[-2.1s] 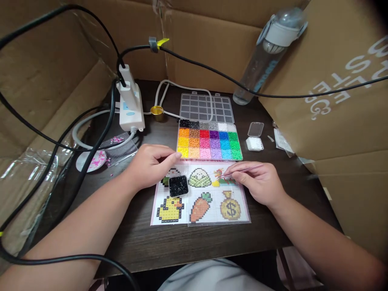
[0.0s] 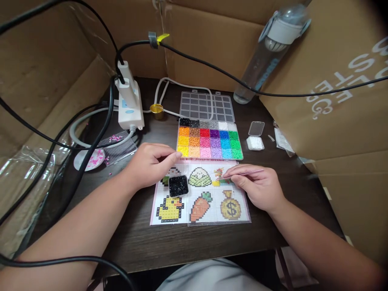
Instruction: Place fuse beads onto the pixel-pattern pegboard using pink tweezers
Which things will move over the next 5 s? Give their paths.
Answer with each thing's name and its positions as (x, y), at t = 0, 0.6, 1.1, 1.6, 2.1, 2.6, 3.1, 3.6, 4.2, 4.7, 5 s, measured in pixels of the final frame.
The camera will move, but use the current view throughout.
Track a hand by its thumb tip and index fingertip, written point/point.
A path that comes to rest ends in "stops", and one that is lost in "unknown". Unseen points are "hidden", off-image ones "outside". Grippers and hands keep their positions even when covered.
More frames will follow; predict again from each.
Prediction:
pink tweezers: (244, 173) (243, 172) (203, 139) (246, 177) (242, 176) (235, 142) (206, 139) (229, 167) (222, 168) (223, 167) (241, 155)
right hand: (231, 176)/(225, 177) (232, 173)/(227, 177) (190, 137)/(190, 145) (234, 178)/(229, 179) (230, 178)/(225, 180) (222, 145)/(216, 148) (197, 140)/(195, 143) (215, 170)/(211, 169) (209, 170)/(206, 169) (211, 169)/(207, 168) (229, 156)/(225, 156)

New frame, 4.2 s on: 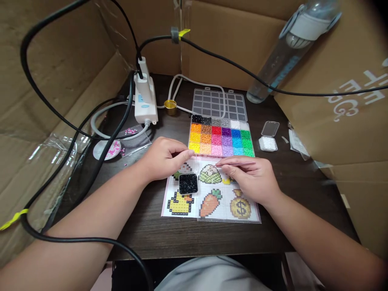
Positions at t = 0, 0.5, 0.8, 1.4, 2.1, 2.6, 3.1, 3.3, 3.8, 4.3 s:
pink tweezers: (235, 165) (236, 164) (255, 153) (246, 157) (253, 144) (242, 131) (263, 144) (271, 149) (257, 150) (262, 150)
left hand: (194, 153)/(177, 165) (194, 154)/(178, 166) (194, 154)/(178, 166) (194, 153)/(178, 166) (193, 154)/(179, 166) (191, 154)/(176, 165) (173, 122)/(184, 145) (169, 121)/(181, 145) (191, 157)/(188, 159) (188, 153)/(178, 163)
right hand: (222, 166)/(218, 165) (223, 165)/(219, 164) (242, 153)/(238, 153) (238, 156)/(234, 158) (239, 144)/(232, 147) (228, 133)/(225, 134) unknown

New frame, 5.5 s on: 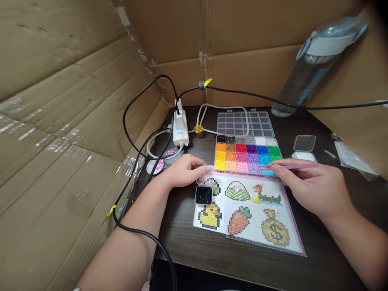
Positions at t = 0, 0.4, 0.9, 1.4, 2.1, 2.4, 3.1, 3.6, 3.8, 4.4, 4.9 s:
pink tweezers: (289, 166) (289, 167) (285, 172) (278, 174) (281, 179) (280, 179) (279, 159) (243, 144) (236, 150) (291, 189) (292, 191)
left hand: (213, 169)/(205, 181) (185, 136)/(196, 152) (207, 154)/(204, 162) (214, 170)/(210, 173) (216, 169)/(214, 171) (215, 169)/(214, 171) (213, 169)/(212, 173) (213, 170)/(212, 174) (213, 170)/(212, 174) (215, 169)/(213, 173) (215, 169)/(213, 170)
right hand: (273, 166)/(272, 167) (275, 167)/(273, 167) (272, 173)/(267, 173) (271, 179)/(267, 181) (273, 185)/(269, 188) (272, 186)/(268, 188) (272, 159)/(267, 164) (234, 146)/(230, 150) (227, 151)/(225, 155) (279, 187)/(273, 189) (277, 190)/(271, 192)

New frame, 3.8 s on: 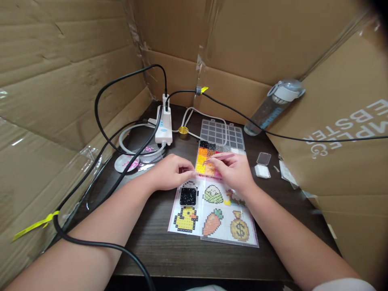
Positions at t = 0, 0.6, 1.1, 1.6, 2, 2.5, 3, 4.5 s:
pink tweezers: (221, 158) (257, 196) (258, 197) (255, 198) (254, 161) (242, 162) (258, 180) (258, 196)
right hand: (212, 158)/(210, 161) (249, 193)/(245, 196) (247, 196)/(243, 198) (248, 195)/(243, 198) (242, 162)/(235, 164) (234, 161)/(230, 164) (251, 177)/(247, 181) (248, 196)/(243, 197)

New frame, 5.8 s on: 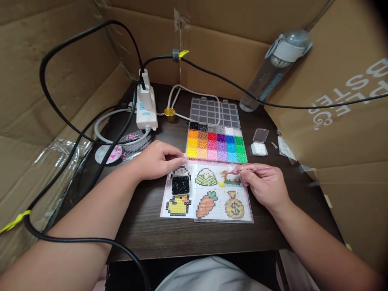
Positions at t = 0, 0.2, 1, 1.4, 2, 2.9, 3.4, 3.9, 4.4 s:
pink tweezers: (247, 170) (255, 179) (252, 179) (251, 179) (229, 140) (239, 174) (237, 176) (240, 163) (227, 139)
right hand: (240, 171)/(235, 173) (242, 180)/(237, 182) unknown

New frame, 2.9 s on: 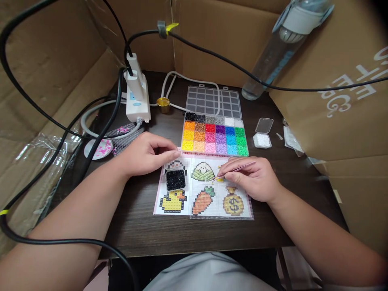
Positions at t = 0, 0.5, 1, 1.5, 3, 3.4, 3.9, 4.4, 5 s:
pink tweezers: (236, 170) (234, 171) (238, 157) (223, 130) (242, 172) (244, 166) (210, 131) (250, 165) (247, 172)
right hand: (225, 175)/(221, 177) (225, 177)/(221, 179) (232, 157)/(228, 160) (208, 131)/(205, 134) (231, 174)/(225, 175) (235, 166)/(229, 168) (198, 133)/(194, 136) (240, 164)/(236, 163) (233, 175)/(228, 174)

